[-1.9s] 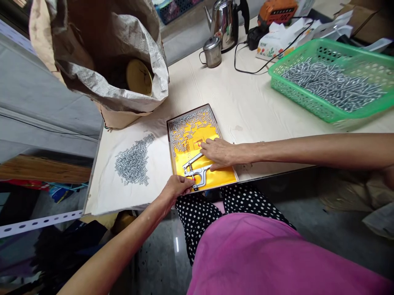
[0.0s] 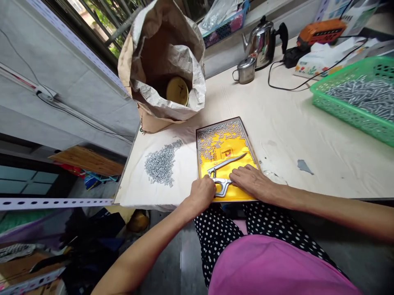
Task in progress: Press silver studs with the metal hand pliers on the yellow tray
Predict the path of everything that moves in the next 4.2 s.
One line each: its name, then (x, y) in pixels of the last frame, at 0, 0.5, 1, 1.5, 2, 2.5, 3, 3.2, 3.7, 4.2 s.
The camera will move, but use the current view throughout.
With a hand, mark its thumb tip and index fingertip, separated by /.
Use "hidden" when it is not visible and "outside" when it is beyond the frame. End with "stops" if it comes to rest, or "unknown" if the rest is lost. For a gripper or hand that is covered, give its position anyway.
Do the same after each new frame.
small silver stud: hidden hidden hidden hidden (179, 168) (178, 172) (197, 180) (207, 184) (218, 183) (221, 186)
left hand: (212, 186)/(211, 189) (203, 170)/(201, 179) (172, 159)/(173, 163) (171, 160)/(173, 162) (180, 170)/(180, 169) (179, 174)/(178, 173) (187, 180)/(182, 178) (213, 184)/(207, 182) (224, 183)/(216, 186) (229, 184)/(219, 189)
right hand: (232, 181)/(234, 183) (235, 180)/(236, 185) (234, 179)/(236, 184) (226, 180)/(225, 174) (178, 169)/(182, 168) (178, 172)/(182, 175) (204, 173)/(207, 175) (235, 185)/(234, 184) (241, 172)/(241, 177) (241, 173)/(239, 176)

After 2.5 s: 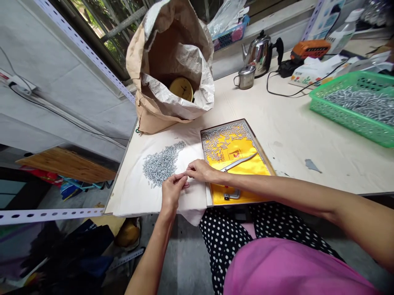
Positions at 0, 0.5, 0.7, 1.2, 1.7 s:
small silver stud: (185, 174) (209, 181) (222, 184) (232, 183) (235, 186)
left hand: (187, 176)/(185, 175) (200, 181)/(192, 179) (229, 184)/(220, 182) (240, 183)/(229, 187) (244, 184)/(232, 190)
right hand: (185, 173)/(189, 177) (217, 173)/(219, 176) (248, 185)/(247, 184) (253, 172)/(253, 177) (253, 173)/(251, 176)

